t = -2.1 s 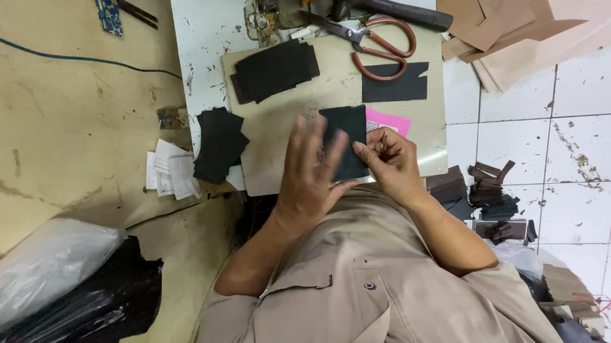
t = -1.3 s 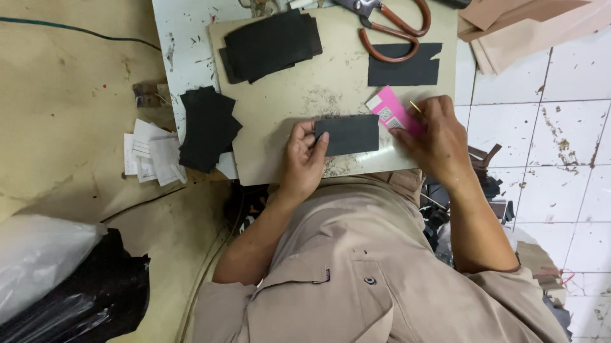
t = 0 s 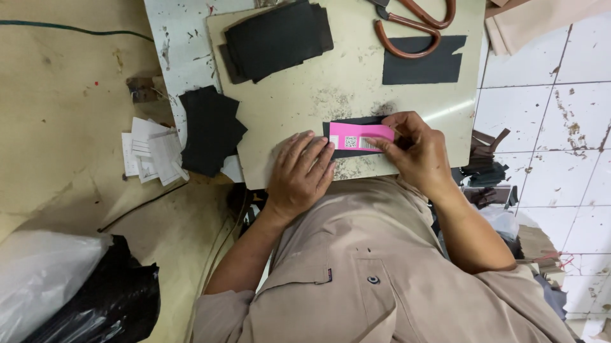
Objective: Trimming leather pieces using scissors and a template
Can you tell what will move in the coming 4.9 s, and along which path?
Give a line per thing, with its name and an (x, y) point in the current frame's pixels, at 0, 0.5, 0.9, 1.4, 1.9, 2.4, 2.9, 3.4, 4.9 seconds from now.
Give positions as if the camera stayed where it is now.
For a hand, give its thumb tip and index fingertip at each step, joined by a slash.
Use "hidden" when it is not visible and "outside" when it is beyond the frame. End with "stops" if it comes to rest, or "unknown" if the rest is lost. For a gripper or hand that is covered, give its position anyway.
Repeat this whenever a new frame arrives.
thin brass marking stick: (431, 129) (411, 139) (397, 146) (394, 149) (393, 150) (392, 151) (390, 151) (389, 154) hidden
left hand: (334, 162)/(335, 144) (335, 160)/(337, 143) (336, 160)/(338, 142) (337, 161)/(338, 145) (335, 162)/(336, 145) (336, 161)/(339, 145) (337, 161)/(339, 146) (385, 166)/(381, 145) (378, 165)/(378, 146)
right hand: (369, 143)/(383, 124) (381, 138)/(393, 128) (382, 134)/(386, 123) (383, 139)/(384, 129) (382, 138)/(384, 129) (383, 136)/(385, 129) (383, 138)/(384, 131) (398, 153)/(387, 133) (366, 130)/(364, 133)

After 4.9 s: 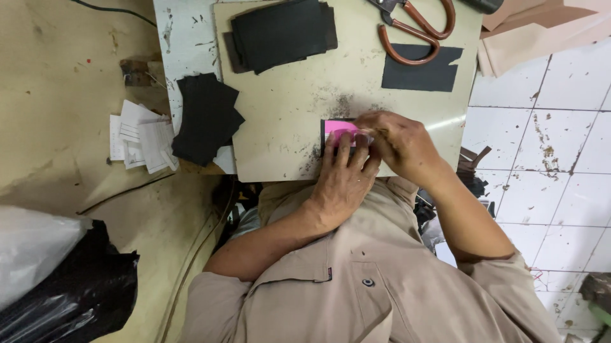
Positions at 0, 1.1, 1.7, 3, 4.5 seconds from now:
black leather piece: (351, 140) (354, 138) (356, 141) (307, 127) (340, 148)
pink card template: (347, 132) (363, 135) (368, 145) (353, 152) (353, 152)
scissors with brown handles: (403, 22) (403, 22) (403, 22) (403, 49) (381, 200)
thin brass marking stick: hidden (402, 133) (374, 92) (382, 101) (382, 101)
left hand: (372, 166)/(374, 147) (375, 171)/(379, 146) (340, 149)/(329, 122) (292, 111)/(296, 104) (341, 135)/(350, 117)
right hand: (364, 129)/(363, 131) (405, 133)/(400, 133) (392, 119)/(380, 112) (413, 80)/(419, 33) (373, 222)/(368, 201)

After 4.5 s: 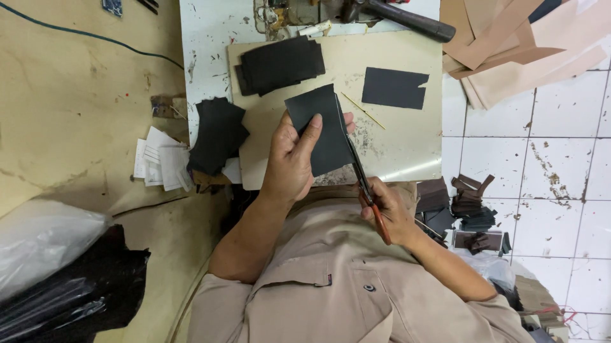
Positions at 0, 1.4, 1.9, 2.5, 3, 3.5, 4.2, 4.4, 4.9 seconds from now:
black leather piece: (321, 131) (328, 133) (342, 148) (343, 148) (342, 150) (345, 153) (279, 160) (226, 142) (200, 140)
scissors with brown handles: (367, 189) (367, 185) (372, 186) (371, 188) (372, 188) (374, 188) (398, 84) (382, 63) (373, 51)
thin black leather strip: hidden hidden hidden (364, 137) (365, 140) (367, 141) (347, 144) stops
left hand: (321, 119)/(327, 105) (329, 122)/(336, 109) (340, 139)/(346, 124) (336, 134)/(340, 125) (340, 141)/(344, 132) (347, 143)/(352, 134) (276, 160)/(268, 150) (224, 156)/(216, 155) (203, 147)/(183, 141)
right hand: (360, 209)/(357, 195) (361, 205)/(356, 196) (368, 198)/(359, 192) (370, 199)/(361, 193) (368, 197)/(358, 193) (367, 192)/(360, 192) (406, 111)/(403, 78) (388, 80)/(384, 48) (382, 69)/(378, 51)

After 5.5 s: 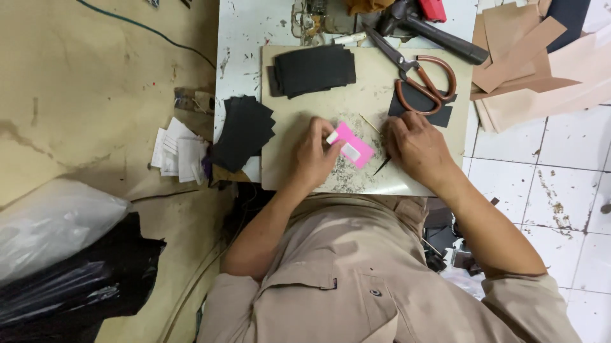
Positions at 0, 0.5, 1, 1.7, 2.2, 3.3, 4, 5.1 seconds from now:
pink card template: (350, 145) (348, 157) (370, 153) (392, 154) (393, 167) (416, 145) (415, 132) (415, 132)
thin brass marking stick: (373, 128) (378, 154) hidden hidden hidden hidden (396, 159) hidden
black leather piece: (312, 71) (312, 71) (312, 71) (316, 68) (318, 69) (354, 147) (372, 158) (375, 143)
left hand: (348, 143)/(334, 131) (332, 154)/(327, 145) (353, 148)/(351, 141) (329, 85)/(327, 60) (322, 82)/(318, 47) (342, 154)/(332, 123) (374, 161)/(364, 136) (377, 173)/(388, 169)
right hand: (389, 140)/(392, 124) (386, 178)/(387, 159) (406, 178)/(392, 170) (401, 165)/(404, 167) (404, 184)/(403, 181) (421, 156)/(432, 161) (384, 160)/(387, 157) (398, 148)/(389, 156)

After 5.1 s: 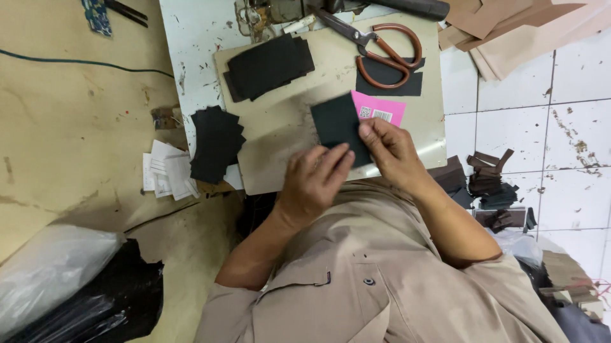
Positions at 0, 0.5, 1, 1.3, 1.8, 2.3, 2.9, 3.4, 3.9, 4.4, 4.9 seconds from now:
pink card template: (378, 111) (372, 109) (393, 136) (401, 126) (383, 113) (388, 117) (353, 121) (353, 121) (349, 128) (347, 133) (346, 134)
thin brass marking stick: hidden (387, 108) (409, 142) hidden hidden hidden hidden hidden hidden hidden (392, 124)
black leather piece: (341, 130) (332, 140) (331, 137) (331, 137) (330, 133) (337, 137) (351, 161) (350, 157) (345, 150) (321, 142) (326, 157)
left hand: (345, 161)/(355, 155) (316, 151)/(308, 133) (309, 148)/(293, 126) (317, 156)/(307, 138) (314, 151)/(313, 129) (337, 147)/(328, 115) (355, 165)/(355, 167) (351, 161)/(355, 165) (343, 164)/(352, 162) (310, 144)/(304, 128) (327, 142)/(329, 135)
right hand: (364, 130)/(359, 140) (385, 126)/(384, 102) (404, 147)/(402, 139) (410, 144)/(422, 141) (406, 126)/(410, 122) (409, 133)/(418, 136) (374, 151)/(370, 154) (365, 159)/(363, 161) (364, 152)/(363, 160) (348, 173)/(358, 133) (377, 145)/(390, 122)

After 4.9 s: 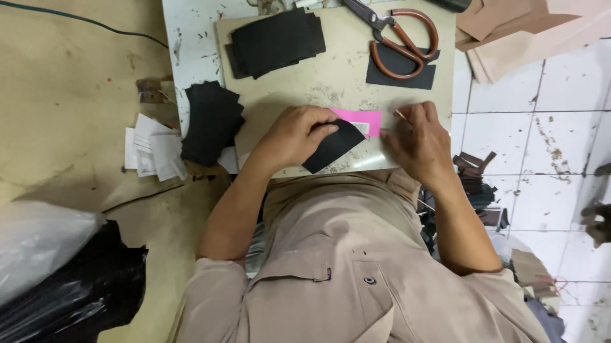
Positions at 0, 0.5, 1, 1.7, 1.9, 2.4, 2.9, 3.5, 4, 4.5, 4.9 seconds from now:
pink card template: (356, 122) (347, 115) (333, 104) (384, 97) (416, 100) (377, 131) (344, 125) stops
thin brass marking stick: (402, 115) (368, 112) (373, 111) hidden hidden hidden hidden (381, 140) (378, 138) stops
black leather piece: (333, 145) (341, 145) (343, 144) (337, 140) (353, 134) (344, 130) stops
left hand: (336, 129)/(338, 121) (349, 128)/(353, 131) (350, 125)/(357, 126) (344, 126)/(342, 120) (366, 120)/(365, 114) (323, 150)/(316, 131) (323, 154)/(320, 137) stops
right hand: (384, 137)/(400, 114) (369, 134)/(367, 109) (373, 138)/(372, 109) (399, 118)/(406, 110) (424, 117)/(434, 116) (389, 140)/(394, 124) (360, 133)/(367, 109) (366, 132)/(369, 121) (366, 128)/(367, 119) (364, 131)/(365, 123) (365, 131)/(365, 125)

